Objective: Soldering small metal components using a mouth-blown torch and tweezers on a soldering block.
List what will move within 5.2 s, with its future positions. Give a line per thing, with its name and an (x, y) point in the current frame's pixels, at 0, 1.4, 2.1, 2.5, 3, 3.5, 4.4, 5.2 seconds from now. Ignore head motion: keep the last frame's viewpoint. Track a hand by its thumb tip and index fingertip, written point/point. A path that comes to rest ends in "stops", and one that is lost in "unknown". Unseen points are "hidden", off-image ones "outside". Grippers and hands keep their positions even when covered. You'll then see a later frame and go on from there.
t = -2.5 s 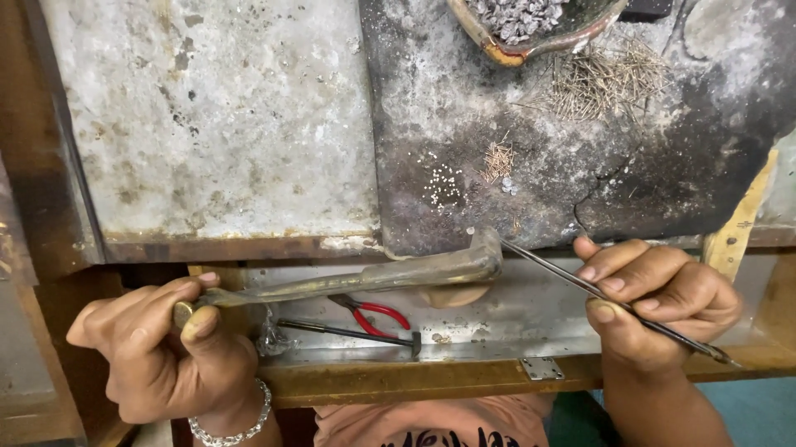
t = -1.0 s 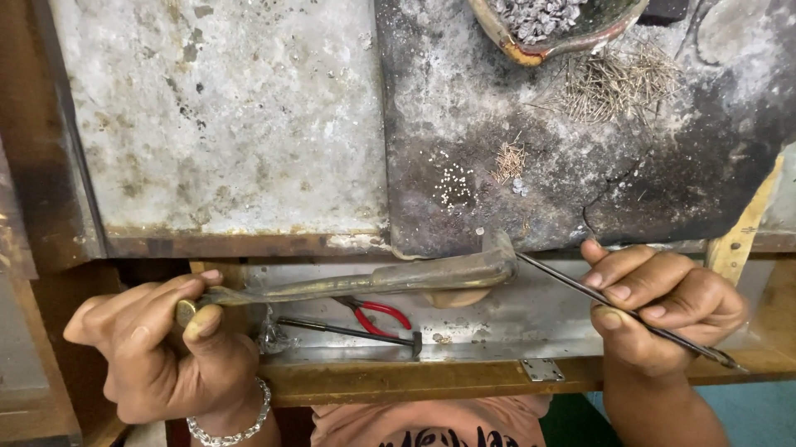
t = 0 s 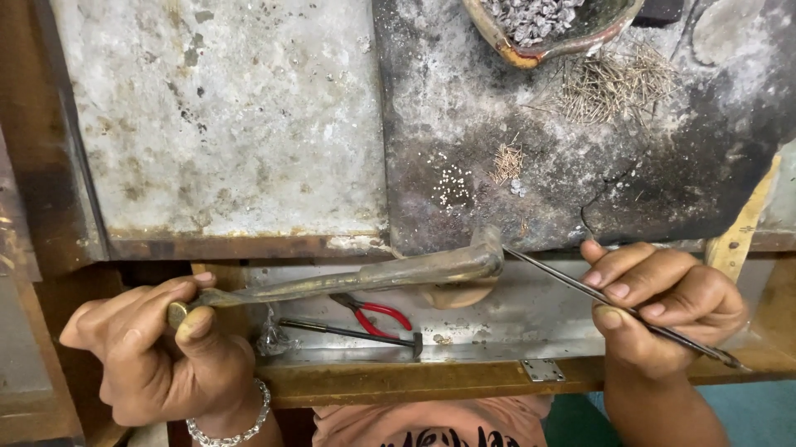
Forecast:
brass soldering torch: (348, 282) (328, 260) (320, 257) (317, 258) (320, 252) (347, 269) (358, 289) (358, 296)
long steel tweezers: (624, 308) (699, 247) (703, 218) (711, 205) (689, 358) (640, 291) (638, 290) (630, 288)
left hand: (194, 319)/(186, 300) (182, 307)/(177, 297) (166, 316)/(159, 295) (171, 319)/(168, 295) (181, 314)/(181, 298) (194, 314)/(195, 298) (207, 319)/(199, 296) (210, 324)/(199, 297)
right hand: (606, 314)/(646, 316) (691, 247)/(727, 254) (640, 201)/(707, 206) (641, 196)/(706, 200) (610, 337)/(678, 351) (624, 287)/(668, 299) (622, 289)/(672, 295) (617, 288)/(666, 295)

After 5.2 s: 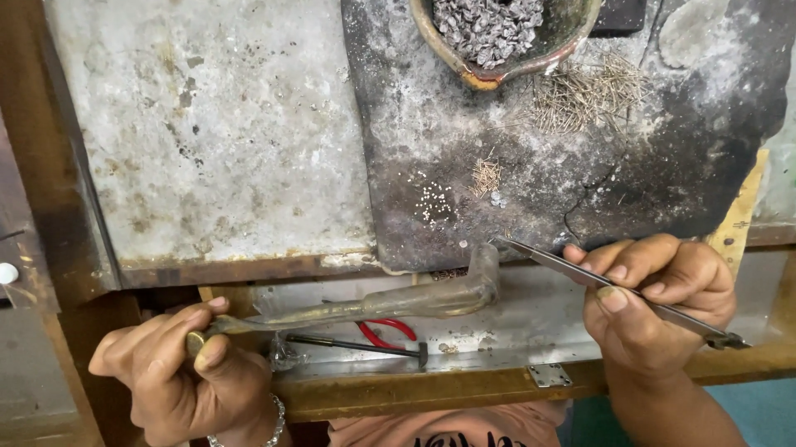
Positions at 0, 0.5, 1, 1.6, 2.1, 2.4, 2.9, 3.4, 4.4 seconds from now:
brass soldering torch: (353, 310) (351, 309) (355, 309) (353, 307) (354, 308) (345, 306) (328, 301) (309, 287) (312, 290)
long steel tweezers: (619, 291) (619, 291) (620, 291) (620, 290) (621, 290) (621, 290) (630, 297) (662, 339) (658, 276)
left hand: (212, 344)/(203, 319) (210, 343)/(204, 317) (213, 344)/(207, 316) (213, 339)/(207, 315) (212, 342)/(207, 316) (199, 343)/(194, 321) (187, 340)/(183, 321) (170, 350)/(169, 328) (168, 349)/(168, 328)
right hand: (606, 291)/(655, 296) (609, 290)/(657, 297) (609, 290)/(657, 297) (609, 290)/(658, 295) (611, 290)/(657, 295) (612, 290)/(656, 296) (619, 301)/(661, 301) (635, 346)/(691, 347) (638, 278)/(693, 271)

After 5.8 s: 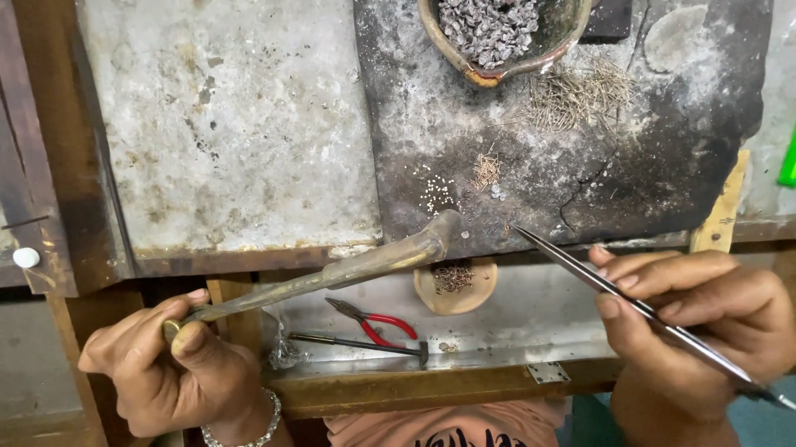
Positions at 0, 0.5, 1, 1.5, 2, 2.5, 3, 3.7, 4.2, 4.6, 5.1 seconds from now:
brass soldering torch: (318, 278) (324, 279) (331, 282) (322, 285) (318, 289) (312, 286) (321, 290) (335, 287) (318, 283) (320, 284) (332, 290)
long steel tweezers: (652, 317) (645, 330) (604, 294) (593, 287) (601, 288) (601, 293) (595, 294) stops
left hand: (186, 326)/(183, 309) (190, 325)/(186, 309) (194, 325)/(191, 312) (183, 333)/(183, 315) (176, 337)/(174, 319) (187, 341)/(184, 328) (194, 339)/(191, 328) (207, 337)/(203, 323) (188, 342)/(185, 326) (193, 343)/(187, 328) (205, 345)/(198, 325)
right hand: (606, 302)/(679, 316) (602, 316)/(673, 347) (588, 308)/(637, 313) (576, 291)/(628, 310) (584, 295)/(630, 306) (585, 300)/(630, 309) (579, 299)/(624, 311) (570, 301)/(618, 314) stops

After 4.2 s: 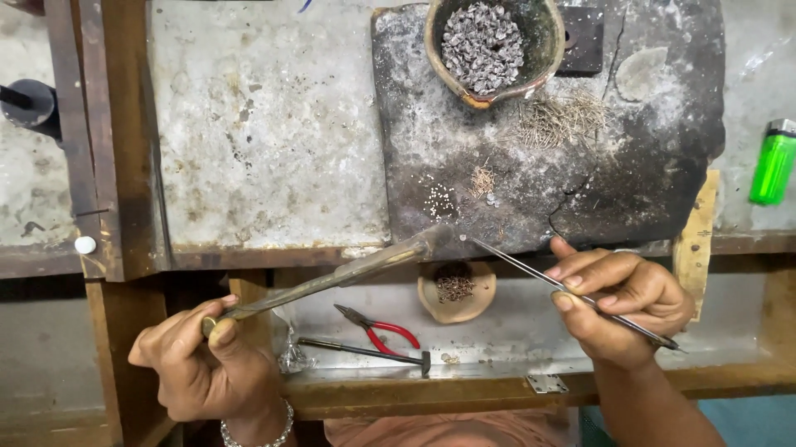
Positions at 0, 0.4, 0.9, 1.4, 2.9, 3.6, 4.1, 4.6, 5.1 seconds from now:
brass soldering torch: (333, 277) (335, 278) (345, 283) (348, 281) (351, 283) (351, 284) (342, 282) (339, 281) (331, 278)
left hand: (220, 319)/(216, 310) (224, 321)/(217, 312) (235, 322)/(227, 309) (238, 318)/(232, 309) (241, 316)/(235, 307) (241, 315)/(235, 308) (232, 317)/(227, 310) (230, 315)/(223, 310) (226, 314)/(218, 309)

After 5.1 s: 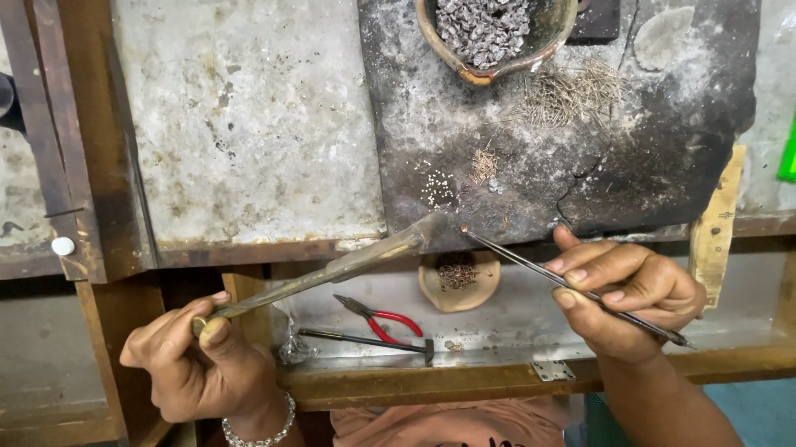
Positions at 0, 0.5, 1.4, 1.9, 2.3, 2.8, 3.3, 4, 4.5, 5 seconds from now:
brass soldering torch: (325, 273) (318, 270) (316, 264) (307, 267) (302, 265) (306, 261) (302, 265) (297, 255) (297, 255) (319, 268)
long steel tweezers: (580, 291) (582, 293) (664, 252) (686, 158) (705, 74) (721, 98) (647, 59) (681, 88) (718, 173) (640, 251)
left hand: (212, 317)/(206, 309) (205, 324)/(203, 314) (202, 327)/(201, 313) (187, 336)/(193, 321) (182, 340)/(188, 322) (190, 330)/(192, 316) (186, 337)/(188, 323) (180, 335)/(186, 318) (181, 335)/(186, 318) (201, 324)/(197, 310)
right hand: (565, 299)/(609, 308) (562, 303)/(612, 308) (623, 245)/(683, 237) (642, 123)/(696, 142) (623, 54)/(673, 101) (603, 94)/(689, 106) (591, 64)/(610, 85) (588, 99)/(647, 99) (624, 165)/(705, 161) (605, 251)/(647, 252)

